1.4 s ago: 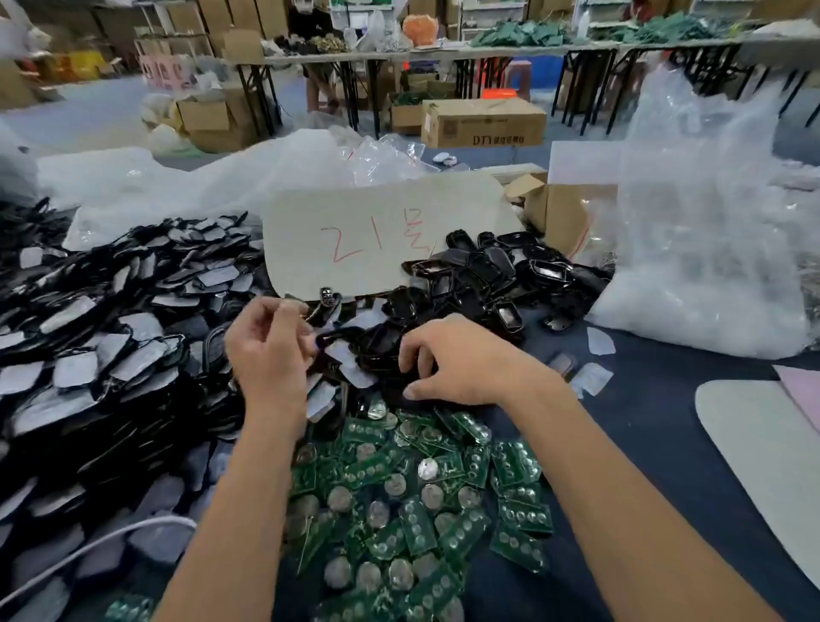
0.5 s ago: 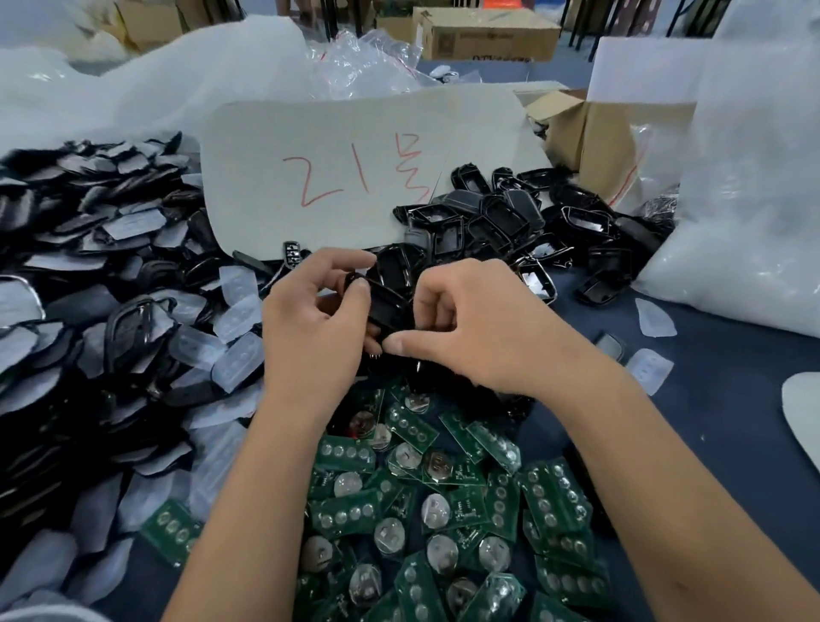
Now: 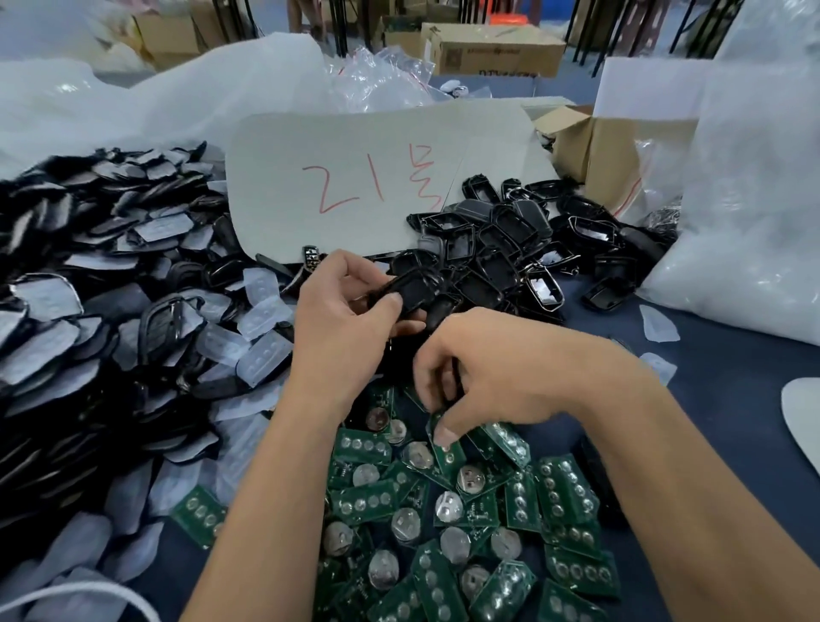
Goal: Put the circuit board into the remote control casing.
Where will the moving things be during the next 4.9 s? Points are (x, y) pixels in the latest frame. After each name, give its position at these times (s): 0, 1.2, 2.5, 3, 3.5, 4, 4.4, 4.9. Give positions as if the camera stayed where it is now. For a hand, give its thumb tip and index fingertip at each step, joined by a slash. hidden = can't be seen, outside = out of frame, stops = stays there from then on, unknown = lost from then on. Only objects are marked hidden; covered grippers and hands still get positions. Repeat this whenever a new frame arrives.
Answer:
black remote casing half: (407, 291) (424, 306) (414, 296) (415, 293) (411, 287) (409, 285) stops
green circuit board: (446, 449) (430, 288) (429, 284) (426, 287) (426, 281) (424, 282) stops
left hand: (386, 300)/(381, 287) (400, 277)/(407, 295) (413, 293)/(414, 279) (413, 292)/(413, 285) (413, 288)/(407, 279) stops
right hand: (435, 438)/(437, 410) (438, 275)/(454, 276) (435, 276)/(451, 281) (425, 282)/(452, 284) (430, 280)/(444, 283) (439, 281)/(457, 264) (436, 275)/(442, 266) (435, 271)/(442, 266)

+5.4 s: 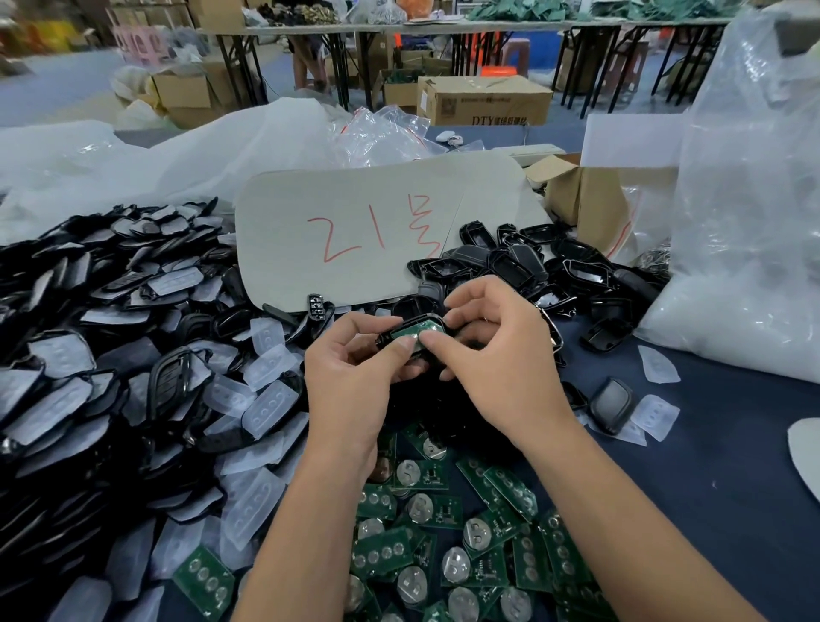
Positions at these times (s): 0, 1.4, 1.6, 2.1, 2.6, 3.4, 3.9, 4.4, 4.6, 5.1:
black remote casing half: (405, 332) (186, 330) (217, 320) (323, 310) (393, 350) (398, 352) (393, 361) (396, 328) (394, 348) (388, 327)
green circuit board: (416, 333) (197, 330) (225, 321) (332, 317) (395, 347) hidden hidden hidden hidden (387, 327)
black remote cover with button pad: hidden hidden (323, 402) (441, 350) (459, 336) (434, 319) (427, 328) (427, 305) (432, 305) (439, 328)
left hand: (407, 344)/(402, 331) (181, 334)/(160, 300) (207, 320)/(189, 291) (321, 305)/(339, 296) (434, 337)/(434, 339) (414, 324)/(428, 339) (410, 333)/(422, 346) (408, 333)/(412, 336) (421, 332)/(427, 334) (392, 336)/(377, 300)
right hand: (428, 334)/(444, 316) (308, 406)/(279, 404) (303, 421)/(295, 401) (421, 350)/(431, 351) (457, 324)/(445, 334) (446, 320)/(444, 287) (445, 328)/(444, 299) (411, 314)/(426, 306) (424, 314)/(432, 307) (457, 320)/(432, 306)

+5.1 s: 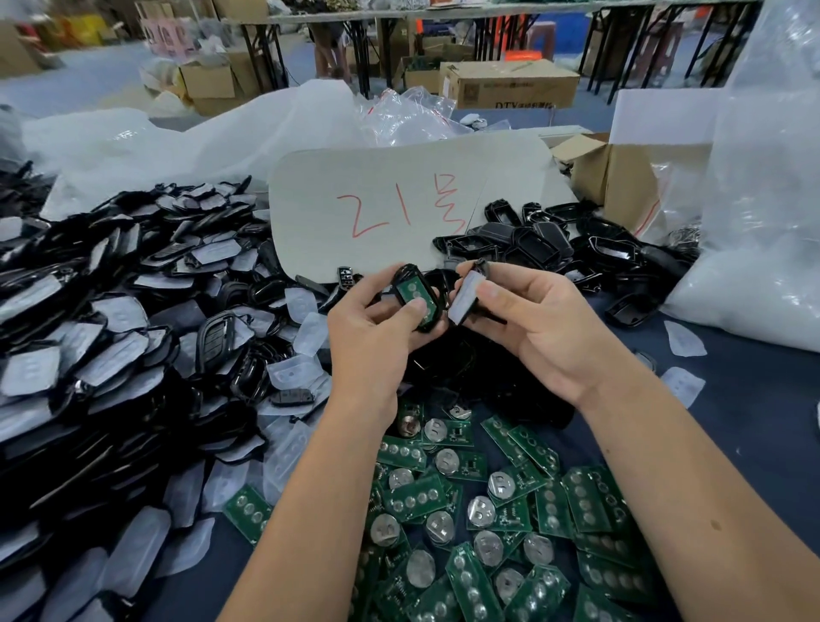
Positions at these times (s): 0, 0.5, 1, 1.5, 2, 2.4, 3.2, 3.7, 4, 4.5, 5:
black remote casing half: (416, 296) (418, 297) (430, 317) (447, 308) (464, 295) (472, 296) (469, 309) (475, 307) (475, 306) (446, 291) (440, 300)
black remote cover with button pad: (466, 295) (457, 300) (462, 281) (460, 289) (467, 287) (475, 289) (472, 301) (478, 301) (478, 300) (445, 285) (440, 293)
left hand: (420, 304)/(406, 270) (427, 304)/(411, 263) (451, 302)/(457, 286) (459, 311)/(454, 289) (455, 307)/(443, 290) (461, 310)/(451, 295) (459, 320)/(454, 301) (461, 324)/(458, 287) (465, 324)/(460, 293) (463, 314)/(447, 296) (469, 321)/(454, 293)
right hand: (485, 286)/(460, 275) (475, 291)/(455, 285) (460, 288)/(460, 286) (461, 280)/(469, 274) (481, 292)/(471, 278) (481, 302)/(476, 278) (460, 324)/(466, 302) (454, 316)/(455, 304) (448, 322)/(453, 317) (480, 264)/(463, 273) (468, 275)/(460, 300)

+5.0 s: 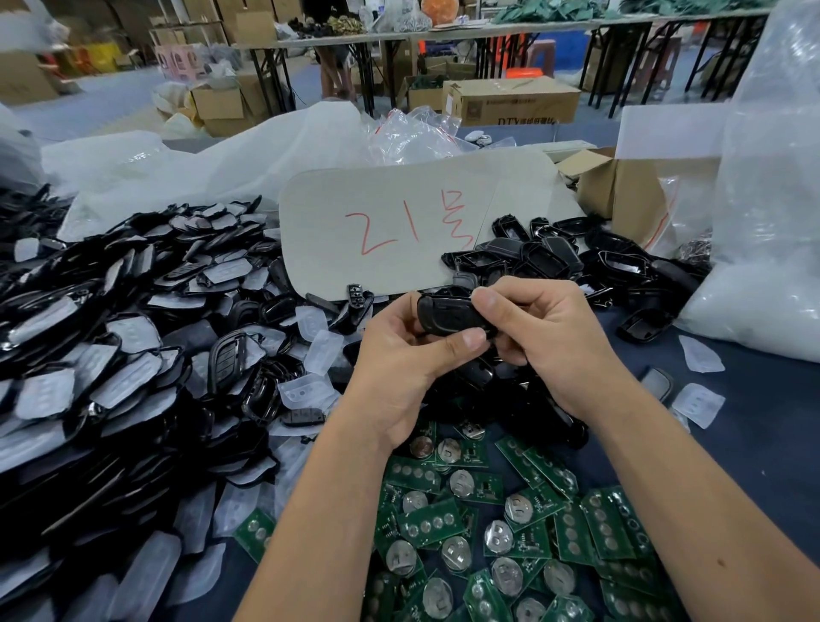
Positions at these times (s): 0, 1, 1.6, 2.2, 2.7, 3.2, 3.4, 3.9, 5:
black remote casing half: (454, 319) (469, 326) (614, 348) hidden hidden hidden hidden (772, 439) (772, 439)
black remote cover with button pad: (454, 313) (469, 320) (614, 342) hidden hidden hidden hidden (772, 431) (772, 431)
black remote casing half: hidden hidden (663, 503) (663, 503) (625, 401) (544, 335) (494, 337) (433, 324) (440, 325)
green circuit board: hidden hidden (601, 512) (601, 512) (601, 512) (598, 476) (574, 418) (474, 292) (450, 315)
left hand: (481, 339)/(465, 311) (446, 316)/(436, 305) (601, 329)/(590, 346) (717, 419)/(722, 415) (622, 419)/(637, 402) (519, 321)/(522, 311) (477, 331)/(450, 329) (413, 323)/(410, 328) (427, 320)/(422, 327)
right hand: (480, 293)/(472, 317) (480, 291)/(494, 332) (617, 306)/(607, 344) (769, 349)/(760, 353) (657, 382)/(685, 410) (597, 470)/(622, 453) (560, 396)/(578, 394) (464, 306)/(448, 282) (455, 301)/(467, 307)

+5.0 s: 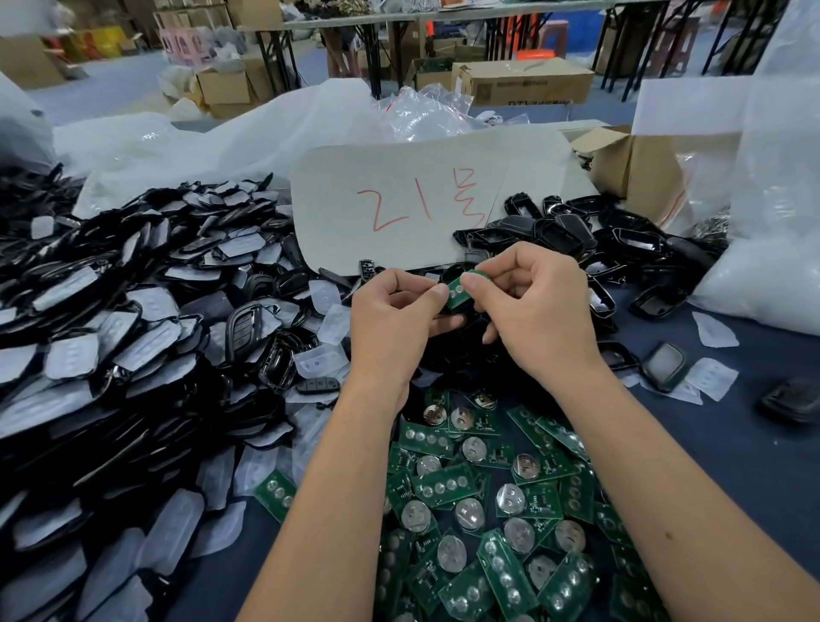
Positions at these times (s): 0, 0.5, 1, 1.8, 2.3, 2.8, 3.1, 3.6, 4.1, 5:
black remote casing half: (454, 298) (448, 295) (454, 286) (160, 218) (158, 230) (157, 240) (378, 271) (438, 292) (442, 308) (443, 314)
green circuit board: (463, 290) (459, 287) (455, 293) (184, 225) (276, 245) (345, 259) (379, 266) hidden hidden hidden
black remote cover with button pad: hidden hidden hidden hidden hidden (334, 272) (470, 263) (475, 264) (478, 267) (482, 276)
left hand: (440, 293)/(435, 299) (438, 295)/(427, 296) (440, 293)/(428, 295) (134, 200)/(120, 168) unknown
right hand: (468, 273)/(481, 279) (448, 282)/(469, 284) (450, 283)/(483, 276) (248, 328)/(244, 289) (215, 340)/(191, 345) (351, 283)/(352, 284) (481, 271)/(476, 273) (486, 275)/(485, 274) (501, 273)/(495, 243) (501, 273)/(497, 253)

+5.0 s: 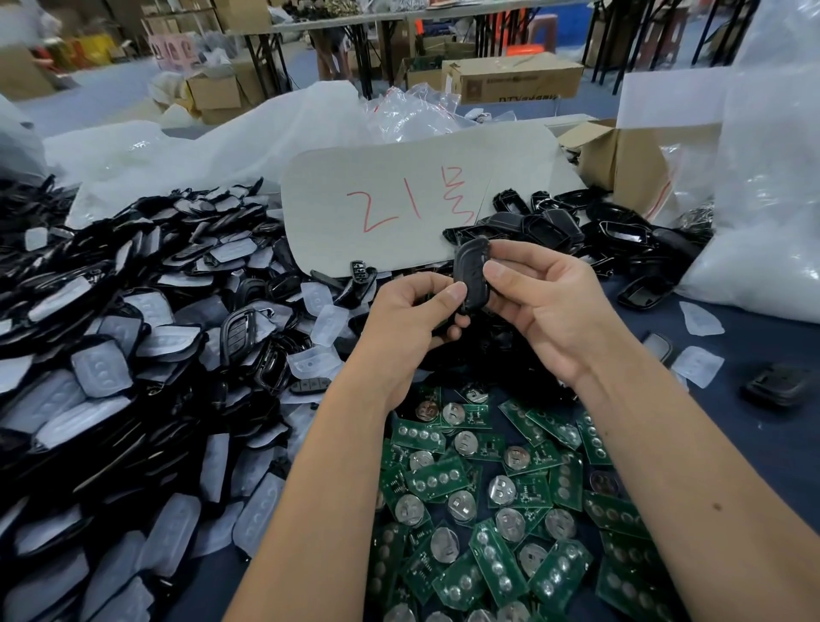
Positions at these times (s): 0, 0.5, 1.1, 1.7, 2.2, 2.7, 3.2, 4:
black remote casing half: (433, 312) (424, 289) (435, 272) (409, 281) (420, 277) (427, 276) (430, 275) (449, 295)
green circuit board: hidden (420, 291) (414, 286) (409, 281) (422, 281) (427, 276) (430, 275) hidden
black remote cover with button pad: (470, 273) (461, 259) (473, 250) (482, 270) (474, 277) (472, 280) (473, 279) (476, 268)
left hand: (457, 290)/(467, 302) (445, 277)/(449, 281) (455, 282)/(459, 286) (407, 289)/(402, 245) (420, 267)/(410, 256) (427, 287)/(418, 256) (432, 286)/(422, 252) (465, 282)/(468, 275)
right hand: (488, 269)/(484, 250) (477, 261)/(484, 251) (458, 264)/(472, 249) (496, 257)/(476, 252) (488, 271)/(466, 256) (490, 272)/(464, 264) (490, 270)/(464, 266) (481, 275)/(473, 268)

